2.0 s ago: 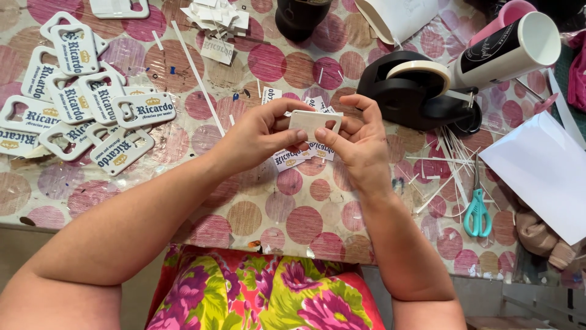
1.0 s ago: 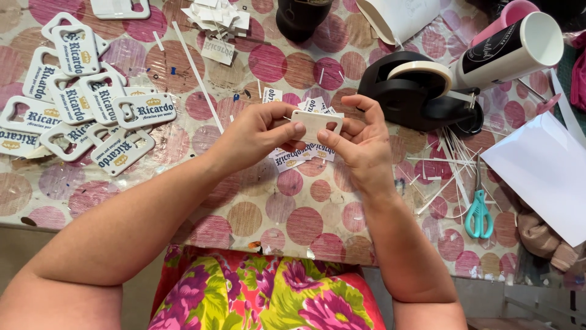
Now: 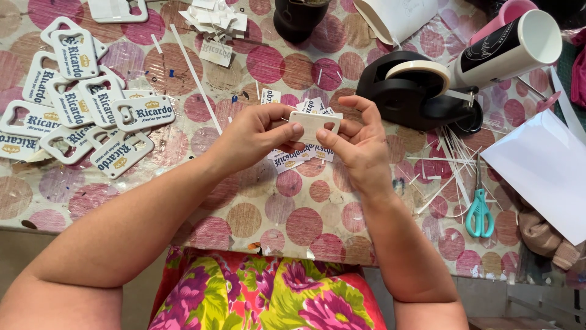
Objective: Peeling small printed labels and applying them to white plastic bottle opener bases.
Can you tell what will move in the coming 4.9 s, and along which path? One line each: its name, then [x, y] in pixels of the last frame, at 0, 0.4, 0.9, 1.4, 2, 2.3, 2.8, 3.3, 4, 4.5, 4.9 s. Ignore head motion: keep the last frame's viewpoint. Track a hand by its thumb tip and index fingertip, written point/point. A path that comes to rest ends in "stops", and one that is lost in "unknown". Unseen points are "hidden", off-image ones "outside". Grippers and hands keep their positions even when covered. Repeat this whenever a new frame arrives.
white bottle opener: [315, 127] [316, 128] [316, 128] [315, 128] [316, 128] [316, 127] [317, 127] [346, 145] [411, 123] [413, 127] [472, 129]
small printed paper label: [307, 127] [307, 128] [307, 127] [308, 128] [308, 127] [309, 127] [309, 128] [339, 143] hidden hidden hidden
small piece of tape: hidden hidden hidden hidden hidden hidden hidden hidden [469, 93] [489, 104] [505, 113]
left hand: [300, 126]/[307, 122] [301, 128]/[308, 122] [302, 127]/[308, 122] [291, 110]/[301, 127] [301, 125]/[308, 123] [302, 126]/[309, 123] [303, 126]/[309, 123] [332, 152]/[334, 149] [421, 122]/[416, 108] [419, 123]/[421, 114] [471, 128]/[467, 124]
right hand: [318, 131]/[341, 99] [318, 131]/[342, 99] [318, 131]/[342, 99] [320, 131]/[344, 98] [320, 130]/[344, 97] [320, 130]/[344, 98] [320, 130]/[345, 97] [380, 147]/[413, 84] [488, 97]/[483, 102] [468, 98]/[466, 100] [511, 125]/[506, 118]

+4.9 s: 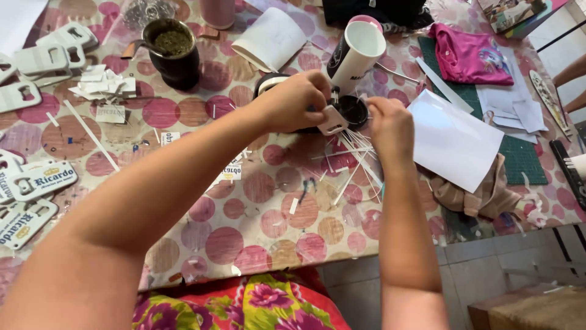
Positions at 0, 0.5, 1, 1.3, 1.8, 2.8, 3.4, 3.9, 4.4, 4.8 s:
white bottle opener: [328, 119] [255, 121] [243, 126] [244, 127] [247, 133] [239, 136] [239, 139] [240, 150] [87, 102] outside
small printed paper label: hidden [249, 123] [237, 130] [238, 130] hidden hidden hidden hidden hidden hidden
small piece of tape: [363, 101] [283, 121] [246, 125] [250, 128] [250, 137] hidden hidden hidden hidden hidden
left hand: [326, 119]/[324, 117] [245, 128]/[244, 136] [233, 139]/[232, 138] [233, 138]/[234, 134] [239, 146]/[237, 137] [228, 145]/[220, 155] [239, 142]/[235, 156] [244, 153]/[247, 146] [2, 85]/[28, 99] outside
right hand: [372, 108]/[367, 105] [285, 128]/[286, 124] [247, 133]/[247, 136] [247, 133]/[247, 136] [248, 140]/[248, 141] [243, 163]/[234, 151] [239, 160]/[238, 131] [249, 147]/[251, 144] [257, 142]/[258, 125] [264, 147]/[262, 127]

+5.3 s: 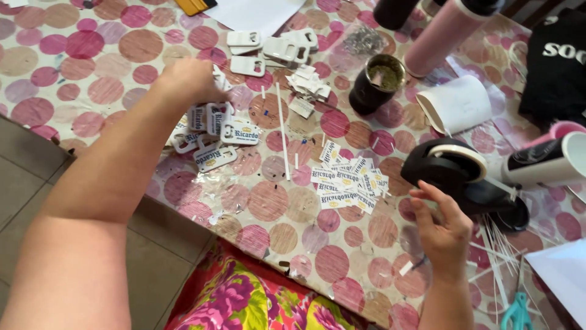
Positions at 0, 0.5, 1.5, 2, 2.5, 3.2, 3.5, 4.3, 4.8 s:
white bottle opener: [218, 82] [288, 117] [354, 143] [354, 141] [366, 162] [369, 162] [371, 167] stops
small printed paper label: hidden hidden [370, 176] [362, 176] [369, 164] [363, 162] [365, 168] stops
left hand: [233, 101]/[203, 85] [276, 131]/[279, 127] [345, 149]/[351, 136] [345, 146]/[351, 135] [351, 170]/[364, 152] [352, 165]/[363, 150] [358, 171]/[371, 156] stops
right hand: [417, 200]/[423, 185] [395, 195]/[399, 182] [379, 177]/[376, 167] [351, 186]/[356, 181] [375, 176]/[377, 172] [386, 172]/[397, 163] [375, 177]/[400, 162] [375, 178]/[399, 166] [374, 178]/[399, 166]

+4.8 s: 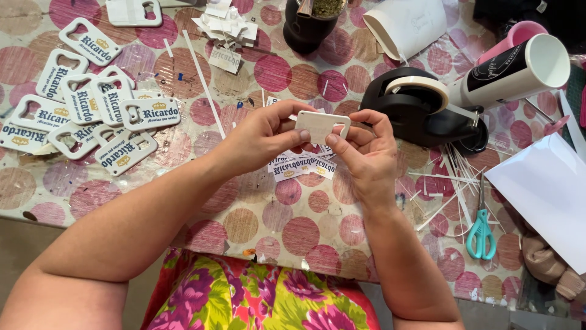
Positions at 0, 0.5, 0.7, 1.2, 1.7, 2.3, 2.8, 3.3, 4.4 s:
white bottle opener: [322, 127] [321, 128] [322, 128] [320, 128] [320, 128] [320, 128] [321, 128] [399, 139] hidden
left hand: [306, 134]/[318, 113] [306, 133]/[319, 112] [306, 134]/[318, 113] [292, 109]/[309, 120] [305, 126]/[315, 121] [307, 129]/[316, 121] [309, 129]/[314, 125] [392, 136]/[396, 128] [439, 134]/[426, 134]
right hand: [328, 137]/[353, 116] [328, 138]/[351, 114] [326, 136]/[351, 115] [325, 136]/[350, 115] [324, 136]/[348, 116] [324, 136]/[349, 115] [327, 136]/[353, 114] [469, 102]/[466, 101] [474, 123]/[471, 123]

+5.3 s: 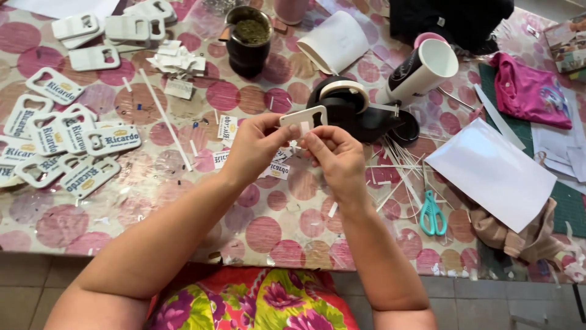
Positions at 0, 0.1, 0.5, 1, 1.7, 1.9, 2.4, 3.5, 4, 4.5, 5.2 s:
white bottle opener: [304, 121] [302, 121] [304, 123] [299, 121] [291, 136] [294, 137] hidden [42, 33] [42, 33] [42, 33] hidden
white bottle opener: [54, 86] [54, 86] [54, 86] [54, 86] [54, 86] [54, 86] [54, 86] hidden [164, 111] [257, 108] [284, 147]
small printed paper label: hidden hidden hidden hidden hidden hidden [281, 145] [281, 145] [275, 143] [302, 135] [278, 147]
left hand: [298, 128]/[298, 122] [298, 127]/[298, 122] [299, 131]/[301, 127] [292, 127]/[293, 124] [301, 141]/[301, 139] [299, 141]/[302, 139] [173, 96]/[196, 105] [37, 69]/[33, 81] [145, 114]/[152, 97] [241, 111]/[248, 93] [275, 155]/[283, 133]
right hand: [308, 135]/[311, 133] [304, 135]/[306, 135] [306, 132]/[307, 135] [309, 146]/[324, 147] [303, 140]/[298, 122] [303, 149]/[306, 130] [298, 157]/[306, 126] [299, 157]/[293, 142] [282, 155]/[272, 146] [309, 130]/[300, 119] [285, 143]/[286, 117]

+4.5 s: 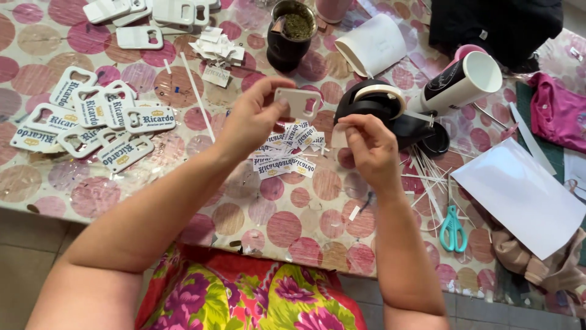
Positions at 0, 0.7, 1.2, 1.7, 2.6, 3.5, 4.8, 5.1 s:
white bottle opener: [298, 104] [320, 144] stops
small printed paper label: [341, 136] [315, 145] stops
left hand: [283, 106]/[292, 88] [308, 153]/[318, 131] [305, 146]/[314, 126] [305, 147]/[316, 129] [294, 127]/[310, 141] [306, 149]/[314, 139] stops
right hand: [347, 132]/[339, 119] [322, 142]/[328, 116] [332, 139]/[345, 116] [319, 152]/[337, 126] [319, 152]/[338, 128] [319, 152]/[338, 127] [325, 154]/[340, 127] [325, 153]/[340, 127]

